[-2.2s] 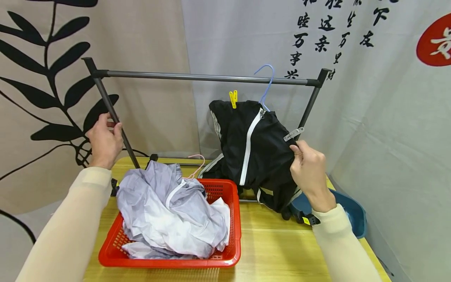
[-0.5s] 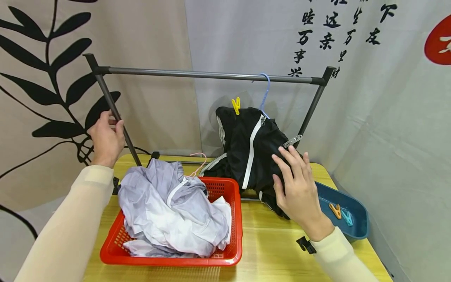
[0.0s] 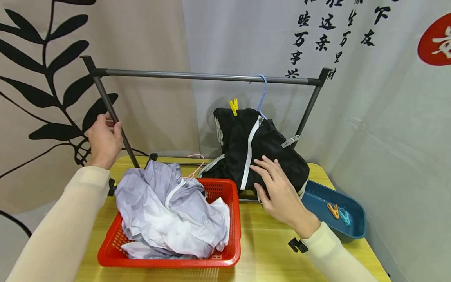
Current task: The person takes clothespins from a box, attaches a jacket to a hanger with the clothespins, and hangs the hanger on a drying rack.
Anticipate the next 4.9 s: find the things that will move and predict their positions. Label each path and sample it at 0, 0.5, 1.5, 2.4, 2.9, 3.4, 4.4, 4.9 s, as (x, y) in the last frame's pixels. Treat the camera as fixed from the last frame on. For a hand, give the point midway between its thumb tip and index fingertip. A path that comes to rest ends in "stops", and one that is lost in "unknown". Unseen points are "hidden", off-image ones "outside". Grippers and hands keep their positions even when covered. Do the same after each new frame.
lavender-white jacket on pink hanger: (172, 213) (172, 213) (173, 213) (172, 209) (172, 207) (176, 203) (184, 199) (188, 197)
left hand: (111, 120) (132, 148) (157, 177) (150, 169) (144, 162) (143, 158) (145, 167) (142, 166)
right hand: (250, 175) (238, 185) (226, 192) (218, 192) (212, 196) (221, 189) (246, 180) (250, 175)

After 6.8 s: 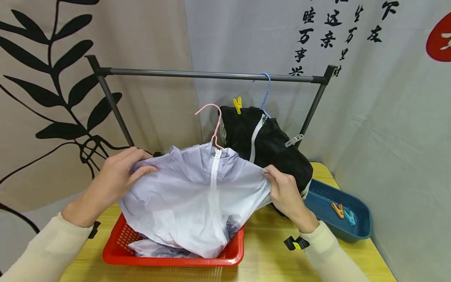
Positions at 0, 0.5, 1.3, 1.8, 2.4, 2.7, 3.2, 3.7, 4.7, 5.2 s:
lavender-white jacket on pink hanger: (197, 197) (198, 197) (194, 198) (191, 196) (189, 196) stops
left hand: (151, 168) (150, 173) (143, 174) (136, 175) (132, 176) stops
right hand: (259, 175) (260, 175) (258, 172) (268, 170) (301, 160) (318, 157) (325, 168) (322, 190) (326, 207) (328, 207)

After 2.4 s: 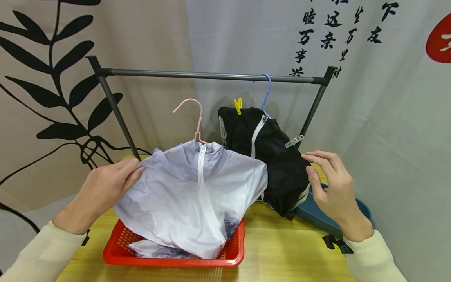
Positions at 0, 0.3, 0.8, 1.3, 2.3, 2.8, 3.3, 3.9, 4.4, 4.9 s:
orange clothespin: (338, 211) (338, 211) (338, 211) (338, 211) (338, 211) (339, 212) (340, 211) (339, 208) (333, 200) (329, 190)
right hand: (301, 161) (318, 158) (326, 169) (322, 191) (326, 208) (328, 207) (330, 207) (333, 206) (326, 200) (323, 185)

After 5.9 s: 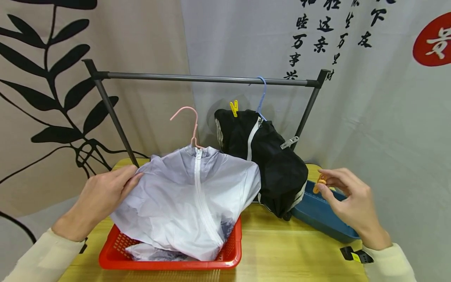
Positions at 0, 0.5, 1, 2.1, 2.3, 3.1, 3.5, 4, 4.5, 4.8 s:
orange clothespin: (319, 184) (298, 182) (278, 181) (233, 168) (224, 165) (191, 154) (176, 155) (161, 161) (157, 160) (156, 160)
left hand: (132, 181) (134, 181) (136, 180) (137, 181) (138, 180) (139, 179) stops
right hand: (315, 180) (296, 183) (274, 183) (228, 170) (219, 166) (184, 155) (170, 153) (154, 159) (149, 160) (145, 158)

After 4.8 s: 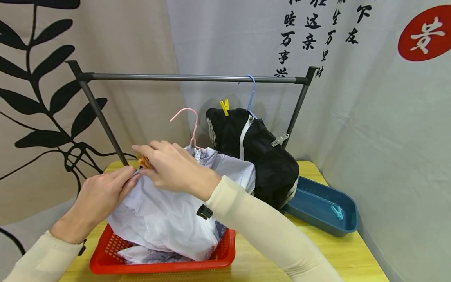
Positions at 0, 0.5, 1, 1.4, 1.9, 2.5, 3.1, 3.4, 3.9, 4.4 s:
orange clothespin: (144, 162) (135, 167) stops
left hand: (131, 182) (129, 183) (127, 183) (126, 183) (125, 185) stops
right hand: (134, 160) (144, 167) (158, 177) (175, 186) (200, 190) (229, 181) (263, 167) (281, 159) (299, 157) (305, 164)

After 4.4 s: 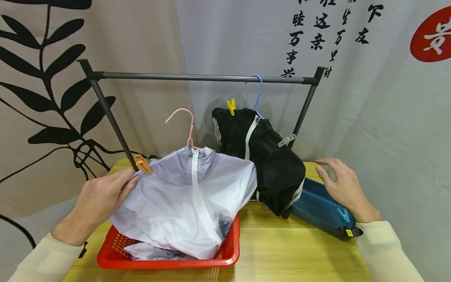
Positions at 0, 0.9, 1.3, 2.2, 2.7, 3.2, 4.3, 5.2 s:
turquoise clothespin: (343, 215) (343, 215) (343, 217) (342, 218) (342, 219) (333, 209) (318, 182) (307, 161)
right hand: (311, 165) (327, 206) (330, 210) (335, 211) (333, 209) (327, 202) (316, 177) (311, 161)

